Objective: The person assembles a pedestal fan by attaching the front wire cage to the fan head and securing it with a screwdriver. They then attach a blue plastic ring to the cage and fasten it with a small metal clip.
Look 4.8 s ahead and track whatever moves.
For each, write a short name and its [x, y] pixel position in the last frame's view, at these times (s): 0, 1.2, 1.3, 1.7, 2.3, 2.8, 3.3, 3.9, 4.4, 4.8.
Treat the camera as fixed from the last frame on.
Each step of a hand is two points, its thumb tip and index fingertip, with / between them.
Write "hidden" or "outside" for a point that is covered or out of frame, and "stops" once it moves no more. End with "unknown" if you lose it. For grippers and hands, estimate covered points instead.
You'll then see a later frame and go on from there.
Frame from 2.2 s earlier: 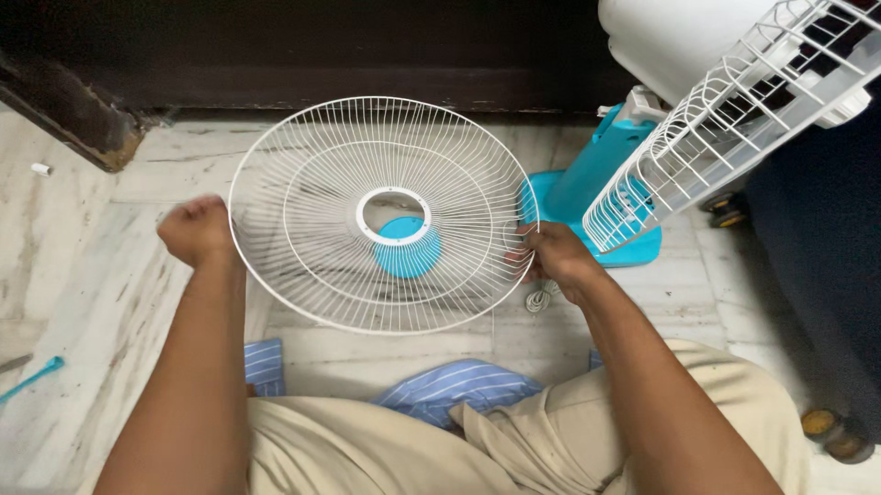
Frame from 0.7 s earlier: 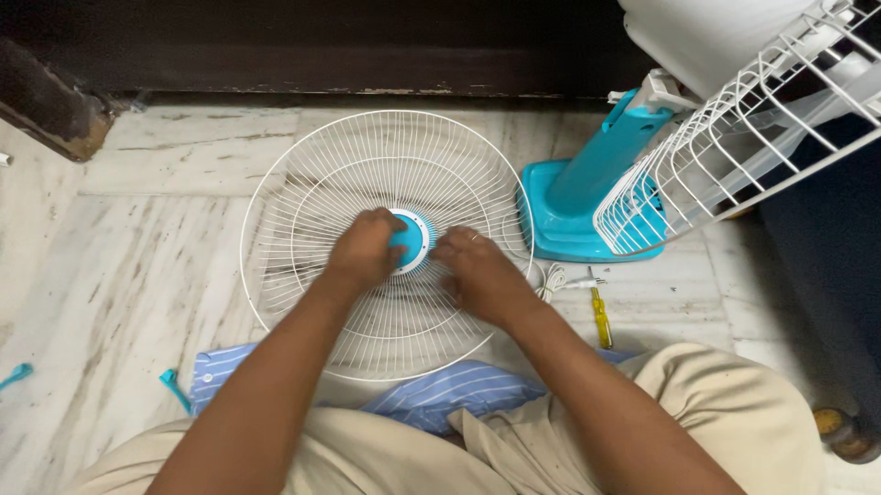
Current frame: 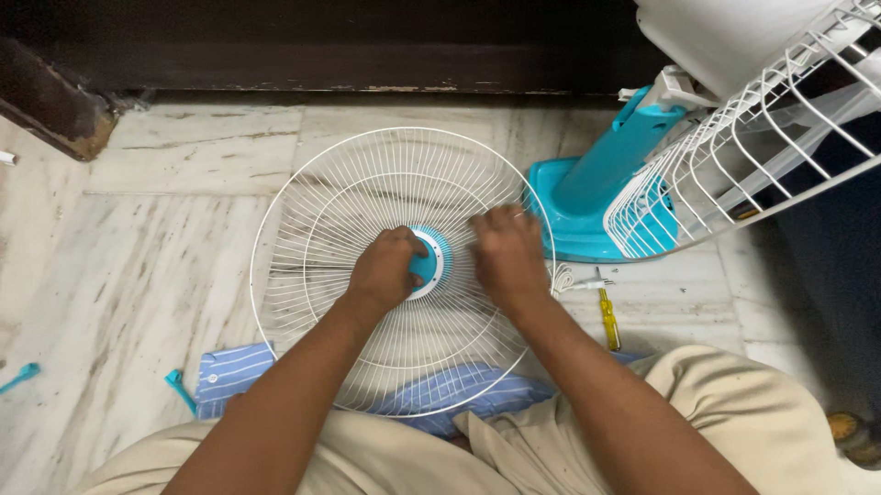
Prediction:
right hand: [472, 248]/[472, 223] [548, 244]/[545, 205] [549, 241]/[545, 200] [549, 244]/[546, 202] [539, 247]/[539, 209] [486, 252]/[497, 215] [438, 326]/[455, 254] [434, 320]/[450, 248] [432, 312]/[447, 247] [466, 248]/[478, 199]

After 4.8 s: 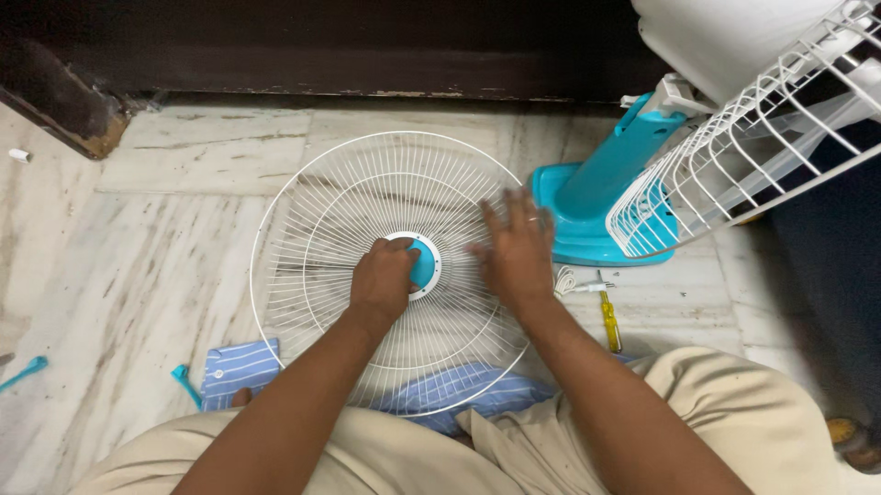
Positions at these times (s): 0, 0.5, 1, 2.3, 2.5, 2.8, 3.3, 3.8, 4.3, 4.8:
left hand: [409, 289]/[414, 258] [404, 283]/[424, 254] [408, 289]/[423, 255] [365, 251]/[367, 237] [332, 244]/[311, 235] [289, 230]/[253, 239] [280, 231]/[274, 245] [291, 236]/[281, 252] [296, 237]/[280, 251] [300, 239]/[280, 254]
right hand: [470, 251]/[482, 202] [543, 225]/[530, 181] [543, 229]/[529, 184] [539, 228]/[531, 190] [537, 229]/[530, 189] [538, 231]/[532, 193] [539, 230]/[533, 190] [541, 231]/[533, 190] [541, 232]/[533, 191] [541, 231]/[534, 198]

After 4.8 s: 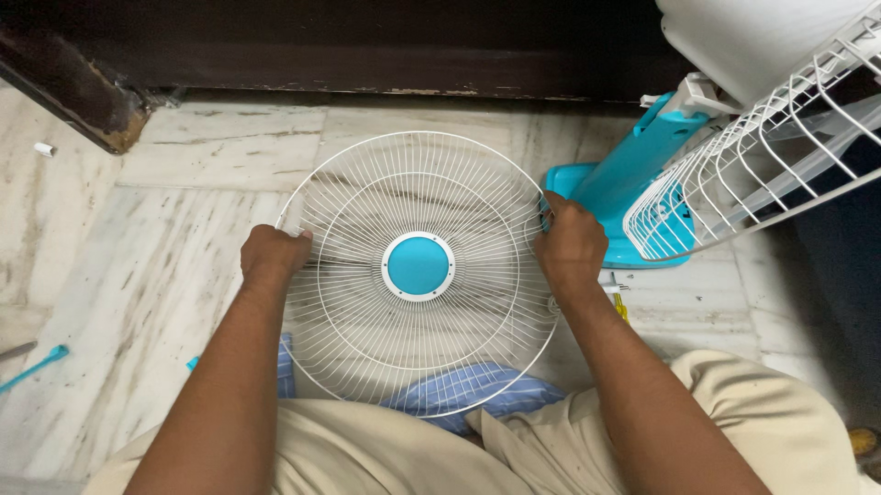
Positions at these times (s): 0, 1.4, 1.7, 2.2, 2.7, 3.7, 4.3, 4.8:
left hand: [310, 236]/[291, 251] [313, 237]/[286, 252] [314, 239]/[287, 254] [314, 239]/[287, 254] [314, 238]/[286, 254] [317, 239]/[291, 253] [332, 214]/[293, 199] [429, 241]/[418, 215]
right hand: [553, 231]/[547, 198] [557, 230]/[548, 202] [557, 229]/[546, 202] [557, 229]/[546, 200] [558, 228]/[547, 202] [557, 229]/[548, 202] [546, 215]/[563, 197] [667, 270]/[675, 264]

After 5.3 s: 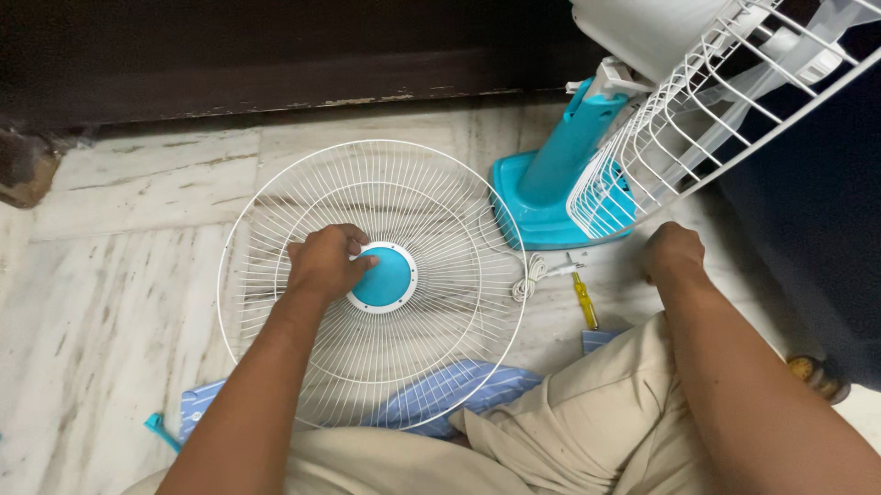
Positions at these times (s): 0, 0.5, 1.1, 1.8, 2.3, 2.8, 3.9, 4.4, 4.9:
yellow screwdriver: [585, 300] [585, 300] [585, 300] [585, 300] [585, 300] [585, 300] [569, 265] [455, 250] [403, 222]
left hand: [375, 267]/[366, 248] [391, 303]/[375, 236] [393, 316]/[381, 240] [396, 318]/[382, 253] [393, 319]/[385, 256] [395, 319]/[384, 256] [392, 318]/[390, 252] [392, 316]/[389, 243] [394, 322]/[386, 252]
right hand: [651, 268]/[659, 258] [622, 257]/[633, 251] [567, 257]/[564, 257] [402, 243]/[398, 240] [399, 251]/[393, 245] [396, 241]/[417, 243] [577, 268]/[580, 268] [450, 279]/[442, 253] [398, 237]/[399, 223]

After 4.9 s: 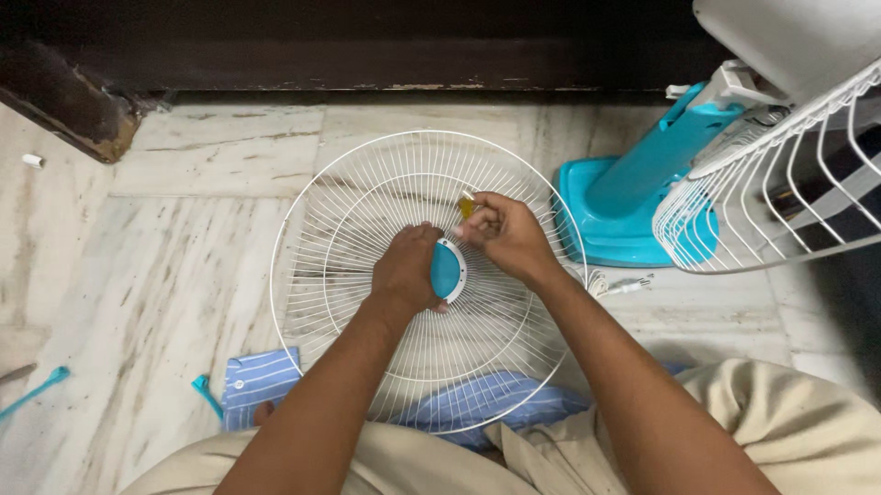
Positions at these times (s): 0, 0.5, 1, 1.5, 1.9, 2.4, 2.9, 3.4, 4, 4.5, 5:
yellow screwdriver: [465, 210] [472, 298] [482, 297] [464, 216] [454, 214] [451, 216] [443, 221] stops
right hand: [456, 225]/[458, 210] [443, 272]/[454, 235] [480, 280]/[511, 247] [461, 208]/[468, 182] [459, 207]/[460, 184] [455, 210]/[456, 187] [438, 227]/[435, 204] [440, 219]/[435, 199] [440, 216]/[433, 191] [436, 217]/[427, 190] [436, 219]/[426, 196]

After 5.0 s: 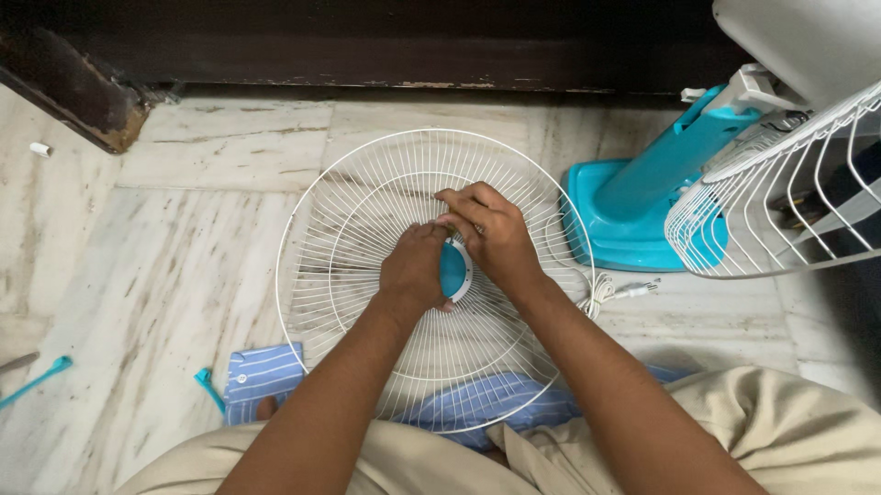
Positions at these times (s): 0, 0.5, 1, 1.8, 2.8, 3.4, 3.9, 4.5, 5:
yellow screwdriver: [453, 223] hidden hidden hidden [538, 266] [588, 246] [590, 253] [592, 253] [568, 244]
left hand: [447, 313]/[443, 230] [445, 314]/[445, 229] [448, 306]/[443, 231] [457, 303]/[418, 234] [466, 300]/[468, 242] [454, 296]/[467, 254] [453, 292]/[461, 266] [451, 292]/[460, 265] [469, 308]/[470, 257]
right hand: [445, 218]/[436, 194] [448, 215]/[442, 204] [462, 265]/[458, 239] [670, 274]/[684, 277] [521, 284]/[527, 278] [582, 259]/[584, 251] [581, 265]/[596, 258] [582, 263]/[598, 257] [551, 252]/[551, 241]

